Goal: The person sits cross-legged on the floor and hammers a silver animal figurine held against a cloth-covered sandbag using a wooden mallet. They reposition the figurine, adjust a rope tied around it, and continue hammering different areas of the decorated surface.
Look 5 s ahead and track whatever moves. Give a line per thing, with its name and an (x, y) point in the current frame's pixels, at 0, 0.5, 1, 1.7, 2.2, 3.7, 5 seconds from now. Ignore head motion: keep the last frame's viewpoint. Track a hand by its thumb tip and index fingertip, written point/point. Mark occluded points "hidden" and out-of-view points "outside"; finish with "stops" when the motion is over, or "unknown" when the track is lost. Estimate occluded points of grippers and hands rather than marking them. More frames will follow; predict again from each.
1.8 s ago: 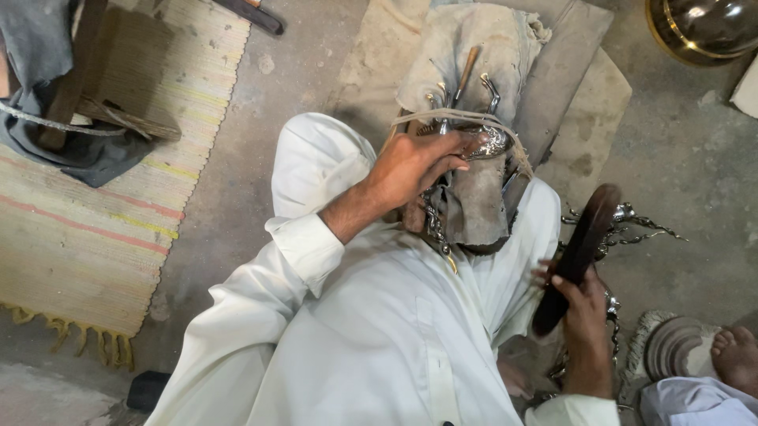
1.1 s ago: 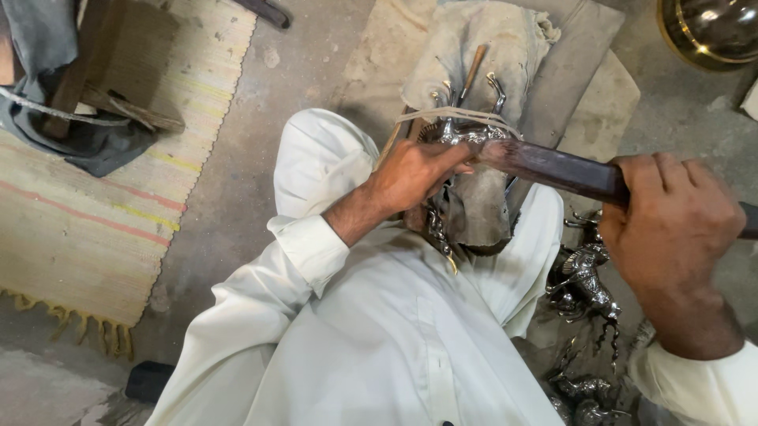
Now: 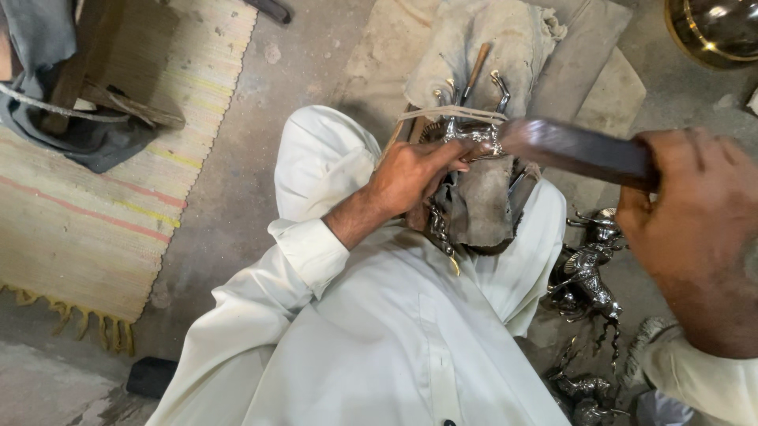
dark wooden mallet bar: (628, 162) (614, 152) (603, 134) (601, 124) (599, 119) (601, 137) (605, 133)
small chisel punch: (474, 147) (467, 146) (461, 145) (462, 148) (462, 149) (459, 155) (460, 155)
left hand: (447, 170)/(470, 144) (441, 172)/(462, 142) (461, 163)/(455, 139) (461, 168)/(448, 153) (458, 172)/(444, 158) (455, 182)/(444, 161) (454, 181)/(453, 161)
right hand: (637, 184)/(644, 161) (638, 177)/(635, 144) (620, 155)/(630, 128) (624, 150)/(624, 118) (619, 144)/(618, 113) (610, 150)/(612, 125) (603, 155)/(612, 128)

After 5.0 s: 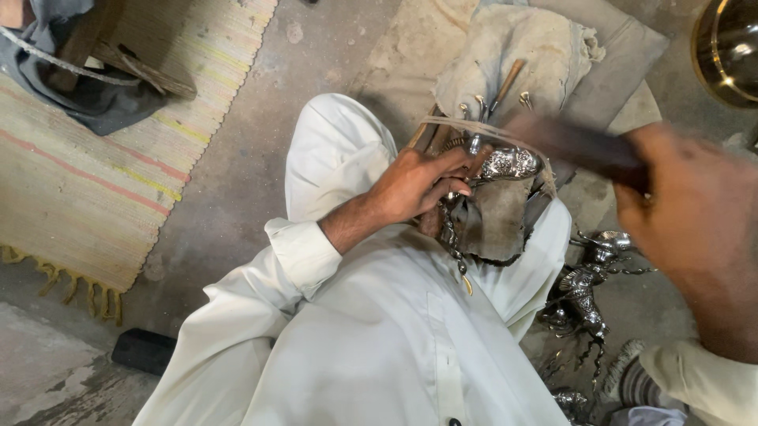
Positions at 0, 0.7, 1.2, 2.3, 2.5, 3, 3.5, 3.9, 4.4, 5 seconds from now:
dark wooden mallet bar: (625, 160) (611, 164) (613, 157) (602, 149) (603, 144) (599, 161) (619, 190) (640, 196) (652, 182) (631, 191)
small chisel punch: (476, 162) (470, 168) (463, 169) (450, 169) (448, 168) (428, 145) (499, 155) (498, 166) (495, 162) (491, 164)
left hand: (466, 187)/(468, 167) (463, 196)/(468, 168) (452, 186)/(466, 166) (434, 181)/(445, 176) (433, 183)/(447, 173) (437, 169)/(436, 151) (491, 180)/(495, 150) (467, 182)/(494, 160) (462, 184)/(492, 159) (456, 183)/(485, 159)
right hand: (620, 181)/(633, 157) (628, 182)/(629, 156) (624, 177)/(620, 141) (605, 166)/(612, 133) (597, 157)/(605, 121) (610, 179)/(606, 147) (607, 206)/(621, 177) (646, 210)/(650, 185) (643, 201)/(665, 181) (652, 203)/(657, 190)

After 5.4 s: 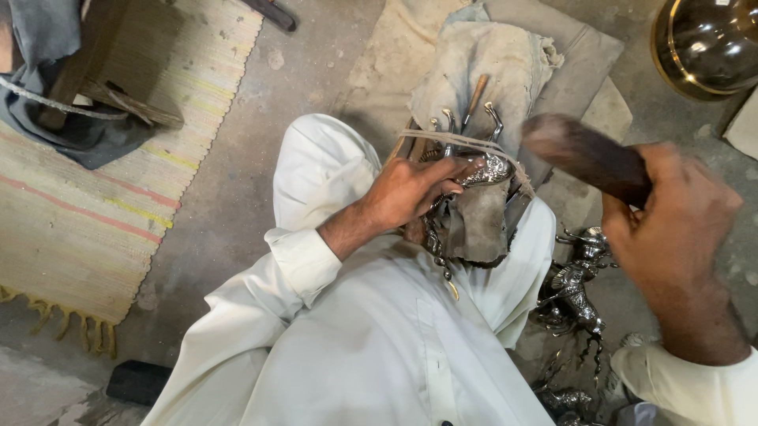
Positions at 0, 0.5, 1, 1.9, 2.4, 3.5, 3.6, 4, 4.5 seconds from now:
dark wooden mallet bar: (616, 169) (599, 169) (592, 157) (594, 149) (588, 169) (594, 150) (592, 154) (612, 130) (600, 142)
small chisel punch: (469, 167) (456, 169) (450, 173) (448, 172) (420, 166) (459, 159) stops
left hand: (448, 191)/(457, 170) (453, 191)/(449, 171) (451, 197)/(446, 175) (449, 202)/(441, 178) (433, 189)/(426, 168) (446, 182)/(455, 159) (445, 183)/(453, 159) (447, 186)/(451, 160) (446, 193)/(446, 167)
right hand: (611, 184)/(627, 174) (593, 174)/(598, 154) (593, 170)/(587, 144) (585, 162)/(589, 138) (579, 183)/(581, 154) (585, 167)/(584, 122) (593, 174)/(584, 129) (586, 155)/(610, 127) (581, 161)/(600, 133)

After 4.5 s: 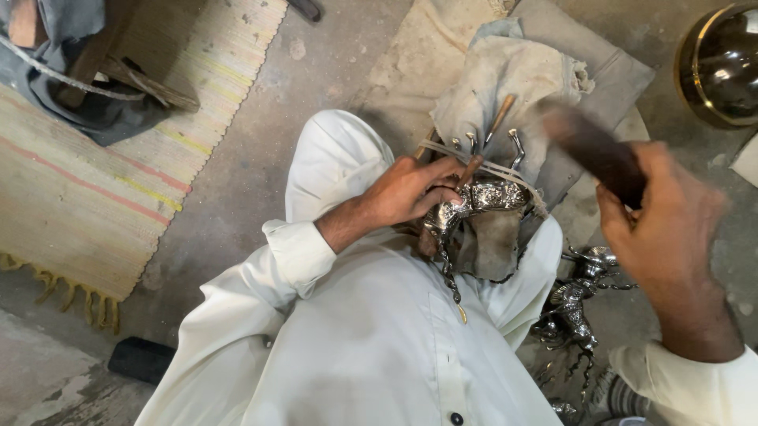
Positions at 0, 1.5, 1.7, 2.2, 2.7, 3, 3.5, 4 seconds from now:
dark wooden mallet bar: (618, 168) (609, 183) (602, 191) (555, 365) (562, 341) (566, 250) (616, 195) (615, 175)
small chisel punch: (469, 170) (454, 183) (452, 182) (407, 165) (426, 141) (464, 150) (468, 162) (472, 169)
left hand: (457, 201)/(461, 176) (442, 208)/(459, 183) (439, 207)/(455, 182) (421, 194)/(411, 183) (432, 175)/(435, 148) (455, 179)/(462, 151) (454, 179)/(465, 161) (451, 183)/(470, 171)
right hand: (597, 185)/(620, 159) (597, 200)/(606, 174) (597, 206)/(600, 176) (578, 385)/(536, 345) (566, 364)/(550, 325) (546, 283)/(548, 257) (597, 202)/(603, 155) (599, 196)/(611, 159)

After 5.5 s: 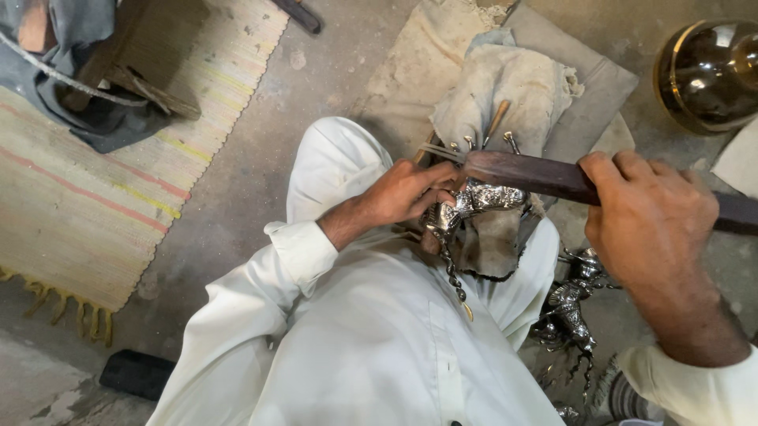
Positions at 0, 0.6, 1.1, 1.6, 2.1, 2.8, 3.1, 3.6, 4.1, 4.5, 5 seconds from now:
dark wooden mallet bar: (598, 186) (607, 177) (598, 185) (604, 177) (596, 191) (599, 197) (589, 203) (585, 207) (593, 211) (604, 190) (612, 182)
small chisel punch: (458, 179) (457, 180) (457, 185) (459, 180) (453, 189) (450, 200) (449, 193) (448, 180) (446, 166) (473, 169) (471, 172)
left hand: (442, 194)/(455, 175) (444, 200)/(457, 176) (441, 202)/(459, 182) (440, 202)/(455, 180) (438, 203)/(448, 190) (430, 211)/(447, 201) (432, 211)/(445, 197) (432, 215)/(435, 205) (443, 189)/(442, 170) (455, 190)/(485, 158) (457, 198)/(472, 171)
right hand: (601, 205)/(596, 170) (591, 189)/(611, 165) (595, 211)/(585, 171) (597, 208)/(596, 168) (594, 205)/(594, 173) (588, 205)/(591, 180) (598, 220)/(586, 192) (598, 219)/(585, 198) (585, 226)/(591, 196) (592, 200)/(614, 181) (598, 192)/(616, 165)

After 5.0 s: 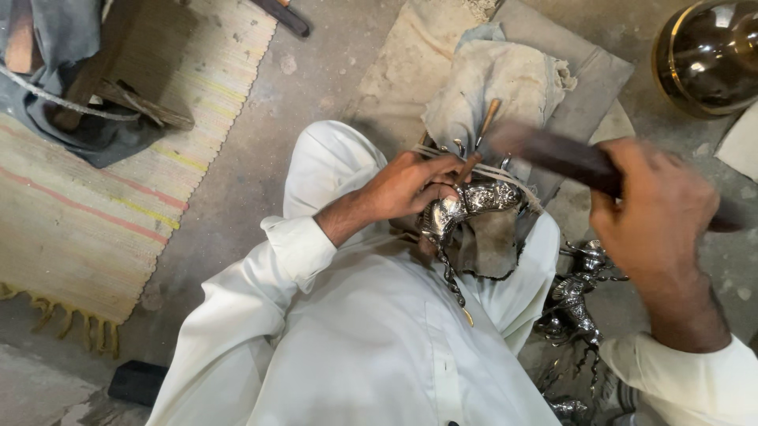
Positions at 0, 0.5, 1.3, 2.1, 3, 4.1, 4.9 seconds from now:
dark wooden mallet bar: (610, 174) (602, 211) hidden hidden hidden hidden hidden
small chisel punch: (467, 169) (403, 153) (433, 145) (426, 152) (403, 235) (405, 162) (440, 200)
silver antelope figurine: (476, 198) (476, 198) (478, 209) (484, 219) (508, 199) (503, 183) (510, 181)
beige rope loop: (488, 169) (488, 169) (495, 176) (501, 163) (443, 241) (443, 189) (472, 210)
left hand: (454, 196)/(468, 169) (415, 179)/(407, 169) (440, 163)/(444, 137) (427, 158)/(438, 147) (416, 257)/(411, 246) (418, 199)/(408, 176) (446, 228)/(430, 207)
right hand: (596, 185)/(613, 157) (567, 220)/(579, 220) (426, 287)/(441, 260) (524, 279)/(511, 269) (681, 139)/(610, 157) (568, 180)/(576, 166) (559, 148)/(568, 129)

